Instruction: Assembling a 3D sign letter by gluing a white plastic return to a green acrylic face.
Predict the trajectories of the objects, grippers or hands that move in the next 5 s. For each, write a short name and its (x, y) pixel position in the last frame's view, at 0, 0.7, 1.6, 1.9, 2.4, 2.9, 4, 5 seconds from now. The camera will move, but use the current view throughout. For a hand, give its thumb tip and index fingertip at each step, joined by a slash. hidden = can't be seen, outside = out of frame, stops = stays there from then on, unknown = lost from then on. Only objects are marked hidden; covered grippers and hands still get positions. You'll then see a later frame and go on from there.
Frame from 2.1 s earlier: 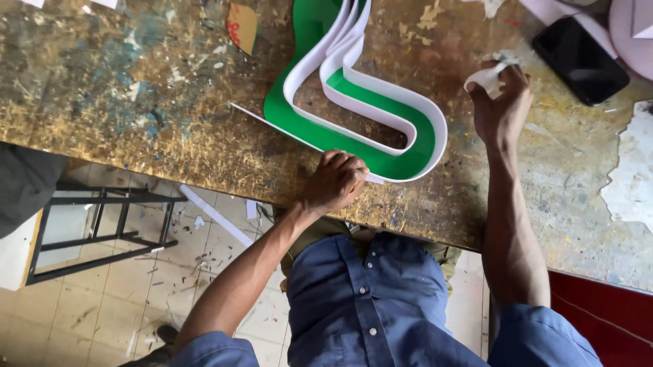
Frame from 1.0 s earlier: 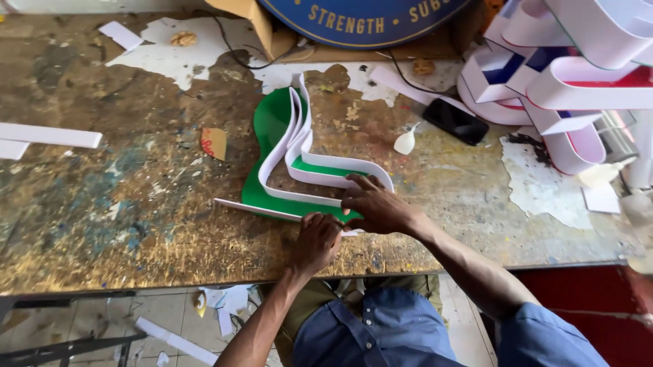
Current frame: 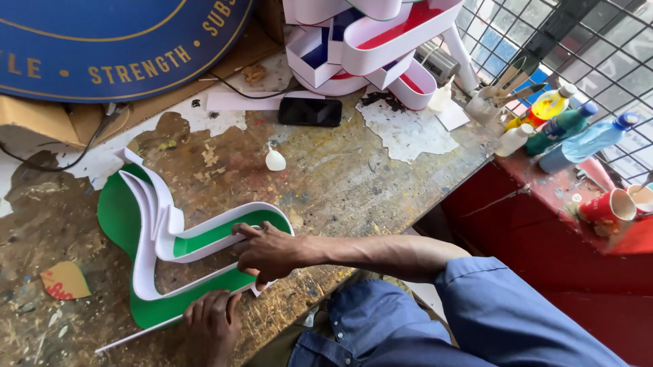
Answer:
green sign letter with white plastic return: (184, 250) (194, 255) (229, 263) (226, 264) (215, 256) (205, 254) (211, 244) (223, 244)
small white glue bottle: (274, 160) (274, 160) (274, 160) (274, 160) (274, 160) (274, 160) (251, 162) (255, 246)
left hand: (238, 295)/(227, 295) (251, 293)/(238, 292) (253, 290)/(245, 294) (245, 295)/(247, 292) (242, 295)/(245, 288) (251, 285)/(250, 293) (253, 291)/(255, 288) (254, 293)/(255, 294)
right hand: (263, 291)/(259, 276) (263, 282)/(255, 261) (277, 277)/(271, 265) (279, 277)/(268, 262) (279, 270)/(266, 255) (275, 269)/(267, 256) (244, 169)/(249, 153) (253, 265)/(242, 249)

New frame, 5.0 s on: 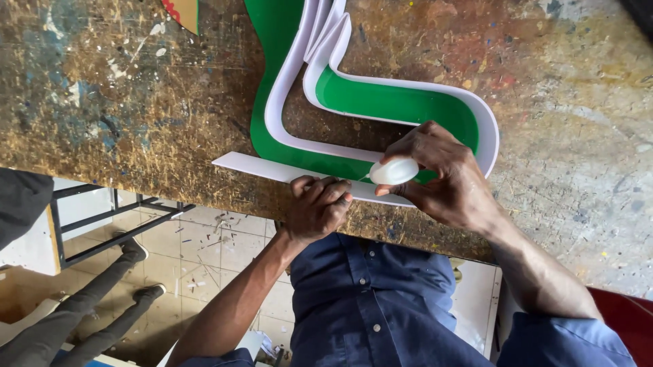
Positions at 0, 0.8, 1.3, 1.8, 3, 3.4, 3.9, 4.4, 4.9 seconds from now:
green sign letter with white plastic return: (357, 110) (355, 111) (354, 112) (355, 112) (346, 123) (335, 139) (343, 114) (343, 119) (342, 130)
small white glue bottle: (395, 171) (391, 173) (406, 170) (421, 170) (552, 45) stops
left hand: (345, 191)/(347, 201) (350, 194)/(344, 204) (347, 193)/(344, 203) (346, 193)/(346, 199) (348, 184)/(348, 192) (351, 195)/(341, 205) (352, 191)/(347, 194) (320, 180)/(324, 183) (326, 182)/(319, 192)
right hand: (376, 194)/(380, 164) (371, 194)/(376, 166) (385, 191)/(389, 162) (399, 189)/(403, 165) (572, 70)/(649, 38) (395, 209)/(389, 197) (398, 185)/(398, 178) (395, 192)/(394, 190) (394, 203)/(394, 202)

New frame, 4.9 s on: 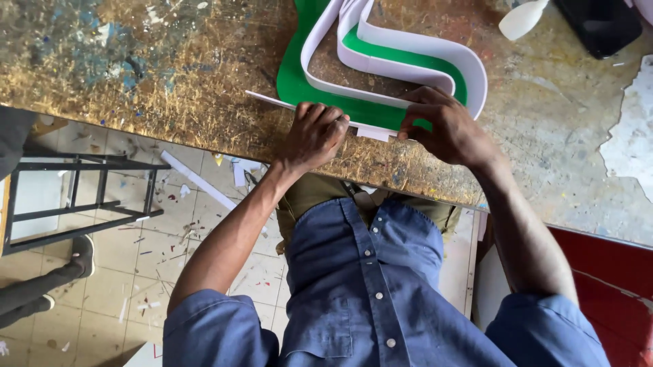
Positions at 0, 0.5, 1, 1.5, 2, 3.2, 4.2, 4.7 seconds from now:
green sign letter with white plastic return: (369, 67) (376, 67) (387, 60) (388, 63) (388, 70) (373, 97) (395, 86) (397, 87)
small white glue bottle: (521, 19) (521, 19) (521, 19) (521, 19) (521, 19) (427, 68) (389, 89) (402, 86)
left hand: (346, 121)/(342, 126) (351, 124)/(345, 128) (363, 126)/(369, 125) (345, 124)/(346, 123) (347, 125)/(341, 132) (340, 129)/(342, 121) (339, 135)/(338, 139) (335, 137)/(341, 133)
right hand: (407, 134)/(407, 132) (377, 168)/(371, 155) (359, 170)/(352, 154) (362, 167)/(360, 161) (374, 169)/(372, 164) (409, 87)/(424, 66) (375, 96)/(376, 86) (388, 90)/(388, 87)

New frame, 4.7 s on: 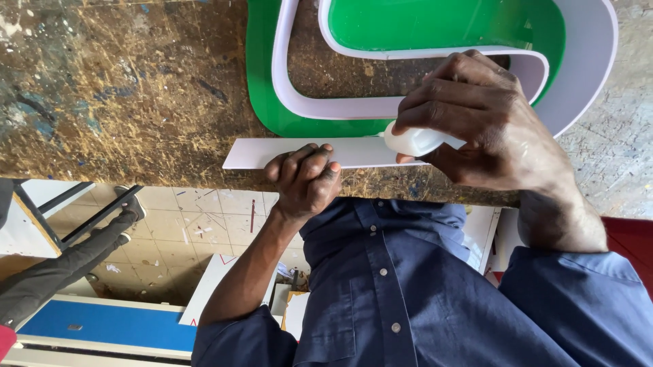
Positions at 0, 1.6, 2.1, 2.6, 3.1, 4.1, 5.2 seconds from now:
green sign letter with white plastic return: (413, 66) (398, 70) (385, 67) (375, 73) (374, 42) (375, 57) (384, 91)
small white glue bottle: (418, 139) outside outside stops
left hand: (329, 157)/(334, 166) (339, 147)/(329, 167) (341, 145)/(332, 164) (340, 147)/(333, 162) (328, 140)/(337, 149) (327, 143)/(308, 142) (315, 155)/(304, 152)
right hand: (396, 136)/(396, 132) outside outside (321, 104)/(327, 91) (311, 102)/(345, 100) (316, 103)/(344, 106) (321, 135)/(338, 122)

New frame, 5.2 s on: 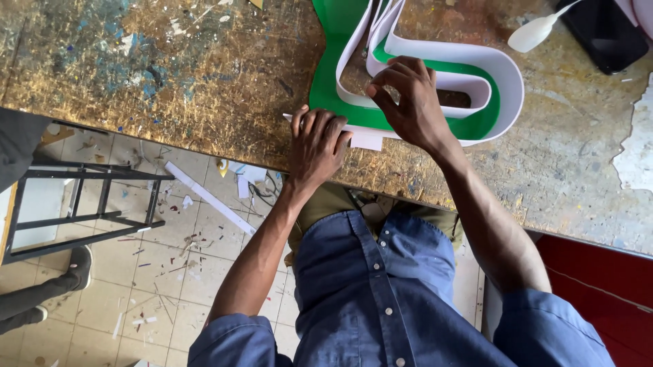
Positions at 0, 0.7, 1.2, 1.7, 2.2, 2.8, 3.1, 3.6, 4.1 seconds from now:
green sign letter with white plastic return: (406, 73) (402, 73) (424, 69) (425, 68) (426, 71) (424, 73) (425, 73) (428, 70) (423, 61)
left hand: (349, 129)/(343, 125) (347, 131)/(338, 115) (357, 140)/(344, 119) (332, 137)/(336, 132) (324, 140)/(336, 130) (327, 135)/(336, 127) (356, 139)/(357, 132) (361, 138)/(364, 133) (361, 137)/(364, 137)
right hand: (368, 88)/(376, 92) (366, 99)/(375, 108) (405, 110)/(406, 118) (372, 173)/(371, 160) (408, 129)/(398, 129) (401, 124)/(405, 133) (399, 125)/(405, 131) (400, 127)/(405, 135) (570, 54)/(576, 43)

